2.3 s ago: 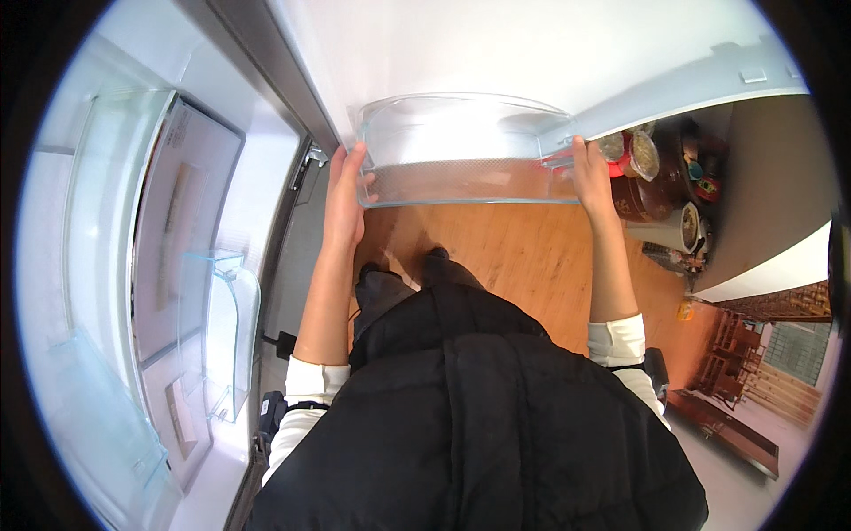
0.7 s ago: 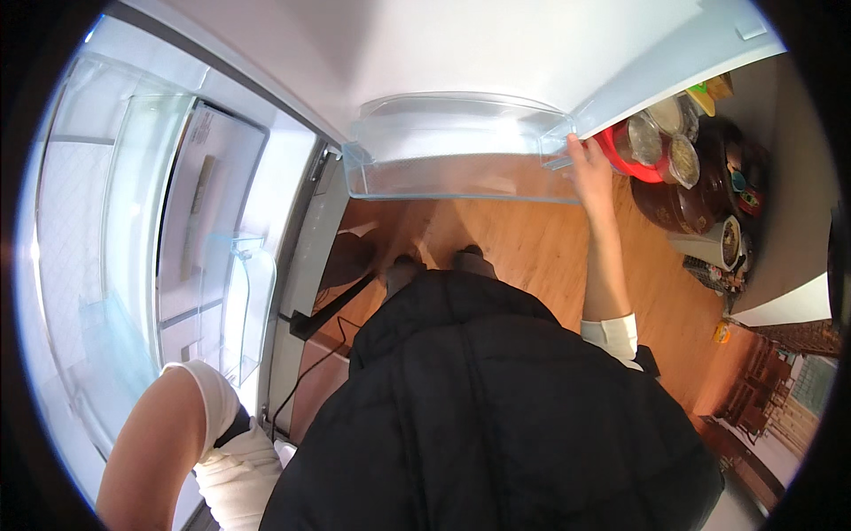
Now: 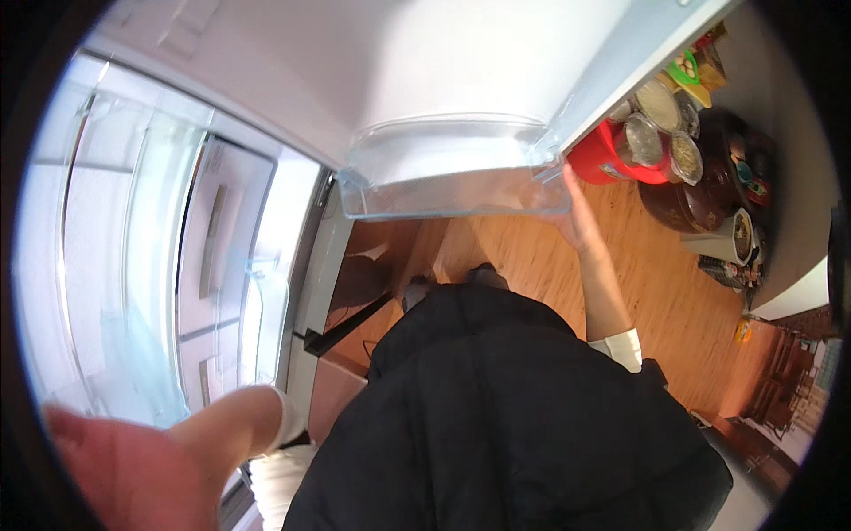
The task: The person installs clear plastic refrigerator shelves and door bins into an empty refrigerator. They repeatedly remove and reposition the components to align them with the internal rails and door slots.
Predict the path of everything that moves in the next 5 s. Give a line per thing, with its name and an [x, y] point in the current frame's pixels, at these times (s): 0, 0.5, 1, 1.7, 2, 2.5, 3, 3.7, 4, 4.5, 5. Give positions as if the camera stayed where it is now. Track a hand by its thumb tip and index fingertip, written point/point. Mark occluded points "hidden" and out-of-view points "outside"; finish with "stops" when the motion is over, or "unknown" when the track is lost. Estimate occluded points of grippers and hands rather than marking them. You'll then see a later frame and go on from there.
right hand: [572, 166]/[546, 162] [548, 183]/[539, 164] [574, 166]/[556, 158] [589, 186]/[580, 162] [583, 164]/[568, 154] [582, 152]/[561, 152] [573, 146]/[580, 138] [564, 143]/[582, 131] [566, 141]/[574, 139] [572, 143]/[580, 147] [572, 147]/[587, 143]

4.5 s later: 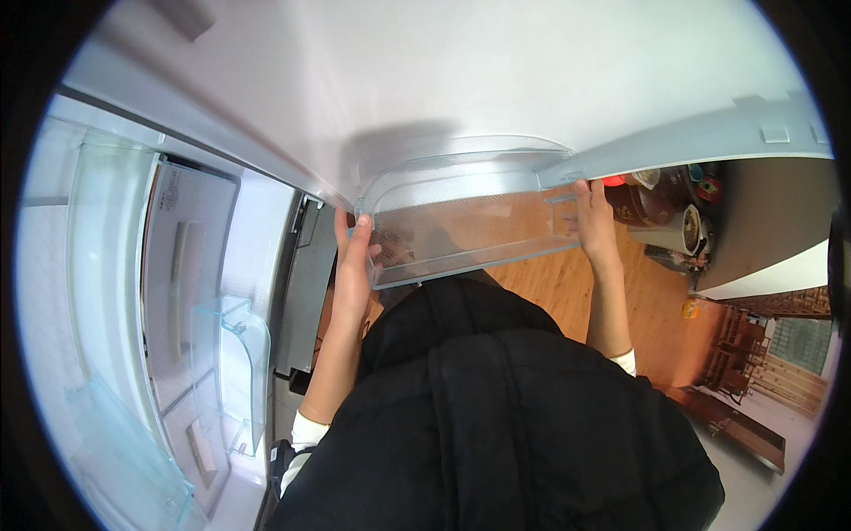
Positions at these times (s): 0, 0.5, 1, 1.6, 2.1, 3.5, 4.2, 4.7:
clear plastic door bin: [469, 216] [470, 216] [463, 217] [469, 210] [467, 209] [489, 206] [372, 401] [353, 516]
left hand: [362, 218]/[341, 209] [361, 214]/[343, 211] [359, 216]/[343, 211] [360, 208]/[332, 207] [355, 209]/[334, 208] [379, 217]/[359, 212] [363, 484]/[355, 445] outside/[402, 526]
right hand: [582, 178]/[582, 177] [580, 181]/[588, 172] [570, 184]/[576, 181] [583, 185]/[596, 176] [573, 185]/[582, 186] [611, 184]/[612, 197] [403, 281]/[379, 257] [276, 482]/[268, 474]

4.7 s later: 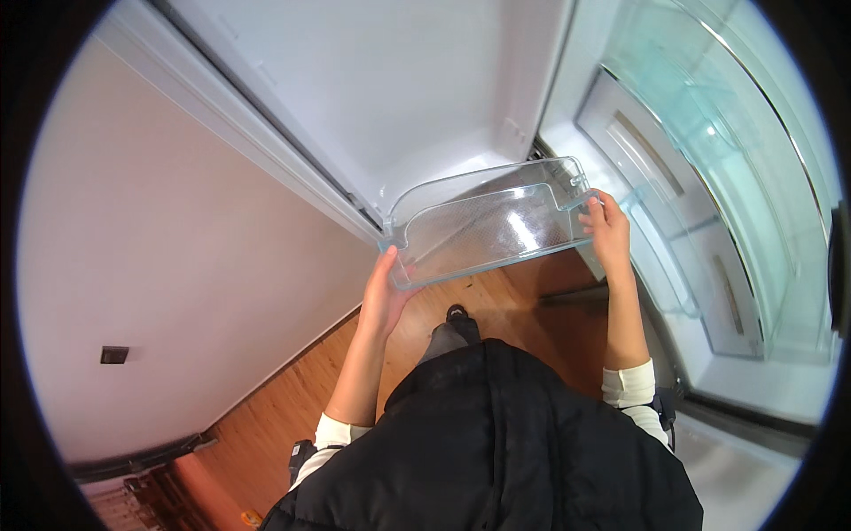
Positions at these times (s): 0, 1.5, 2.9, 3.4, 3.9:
clear plastic door bin: [489, 223] [430, 187] [439, 194] stops
left hand: [388, 249]/[402, 245] [342, 221]/[356, 239] [353, 231]/[366, 246] [421, 240]/[401, 236] [435, 197]/[407, 170]
right hand: [592, 199]/[589, 191] [514, 139]/[524, 140] [505, 133]/[515, 141] [501, 128]/[516, 131] [500, 126]/[517, 131]

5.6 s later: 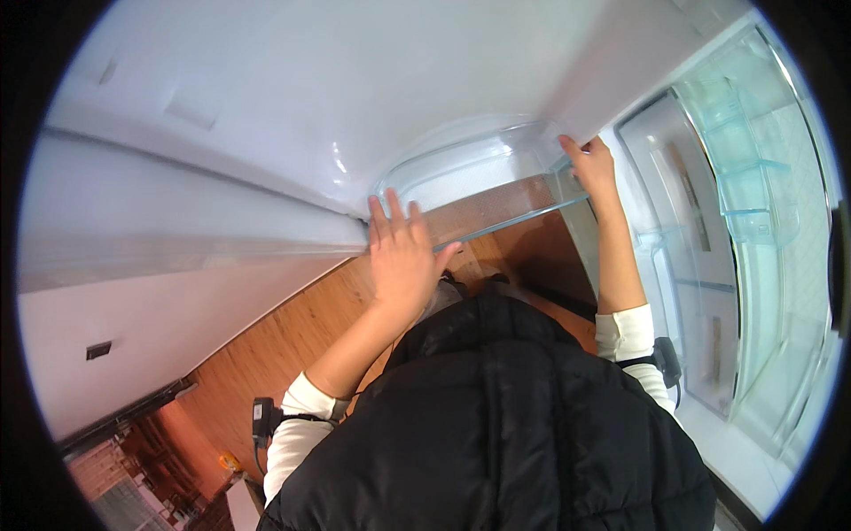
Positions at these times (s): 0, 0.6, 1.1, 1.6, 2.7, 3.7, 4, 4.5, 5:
clear plastic door bin: [481, 187] [488, 200] [498, 198] stops
clear plastic door bin: [658, 281] [658, 281] [652, 267] [620, 282] [595, 284] [571, 297] [600, 294] [608, 408] [612, 448]
left hand: [457, 242]/[417, 206] [467, 247]/[448, 236] [543, 314]/[561, 299] [617, 323]/[594, 286] [595, 273]/[612, 240] [516, 232]/[518, 207] [519, 226]/[539, 223] [637, 336]/[627, 336] [669, 408]/[655, 398]
right hand: [560, 137]/[571, 139] [630, 254]/[627, 259] [695, 339]/[684, 338] [644, 357]/[650, 350] [702, 320]/[695, 287] [666, 337]/[657, 300] [673, 364]/[672, 330] [600, 488]/[602, 469] [576, 510]/[577, 498]

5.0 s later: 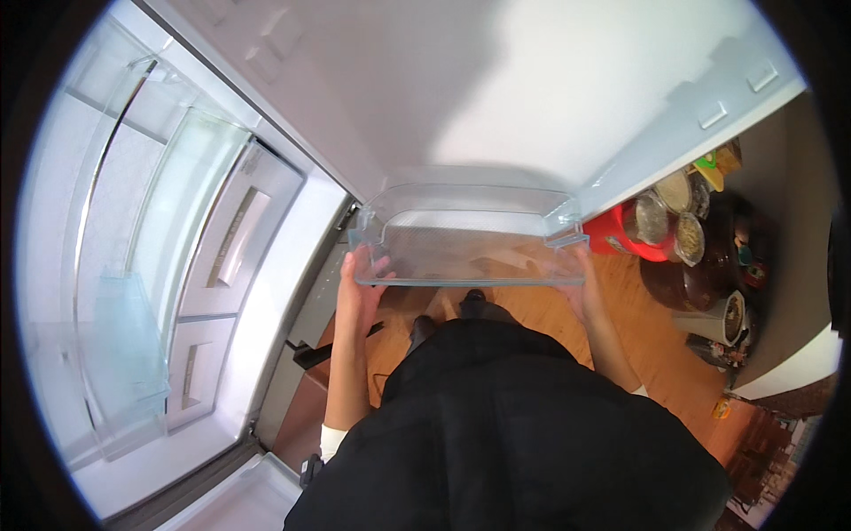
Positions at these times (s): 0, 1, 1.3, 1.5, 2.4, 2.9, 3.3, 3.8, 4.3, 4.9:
left hand: [347, 252]/[368, 243] [361, 230]/[384, 233] [361, 230]/[381, 232] [363, 228]/[381, 230] [367, 229]/[379, 228] stops
right hand: [581, 248]/[568, 235] [591, 236]/[576, 229] [586, 234]/[570, 228] [584, 234]/[569, 228] [580, 220]/[563, 230] [583, 220]/[569, 223] [584, 221]/[566, 234] [585, 225]/[564, 235] [581, 227]/[565, 237] [584, 238]/[564, 232]

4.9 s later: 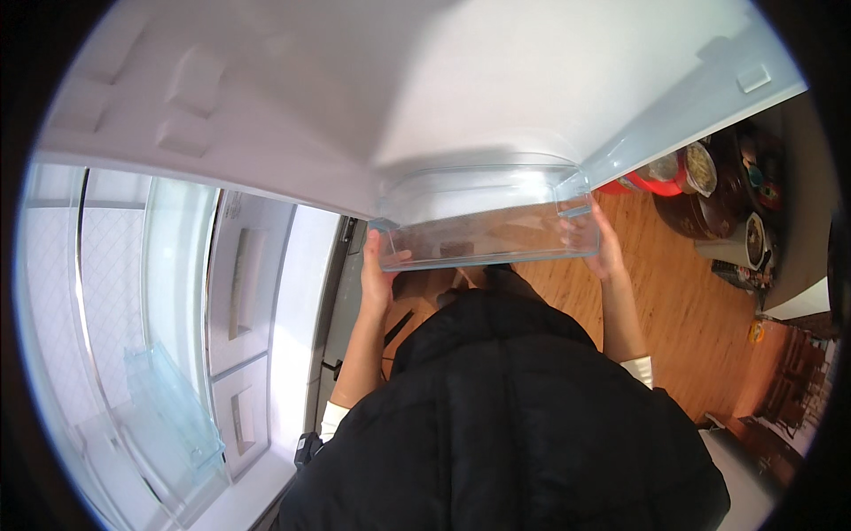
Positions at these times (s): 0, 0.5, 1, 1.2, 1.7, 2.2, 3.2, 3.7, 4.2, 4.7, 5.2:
left hand: [368, 234]/[376, 226] [373, 235]/[385, 229] [378, 235]/[389, 230] [379, 233]/[391, 228] [378, 233]/[390, 226] [403, 243]/[389, 248] [545, 262]/[515, 258] [521, 268]/[500, 256] [370, 226]/[390, 229] [366, 230]/[379, 230] [365, 231]/[376, 230]
right hand: [598, 199]/[575, 192] [599, 194]/[588, 186] [595, 198]/[577, 195] [594, 197]/[579, 193] [599, 188]/[593, 179] [593, 188]/[588, 175] [586, 192]/[580, 181] [587, 200]/[583, 192] [584, 193]/[574, 187] [579, 196]/[572, 186] [576, 194]/[570, 184]

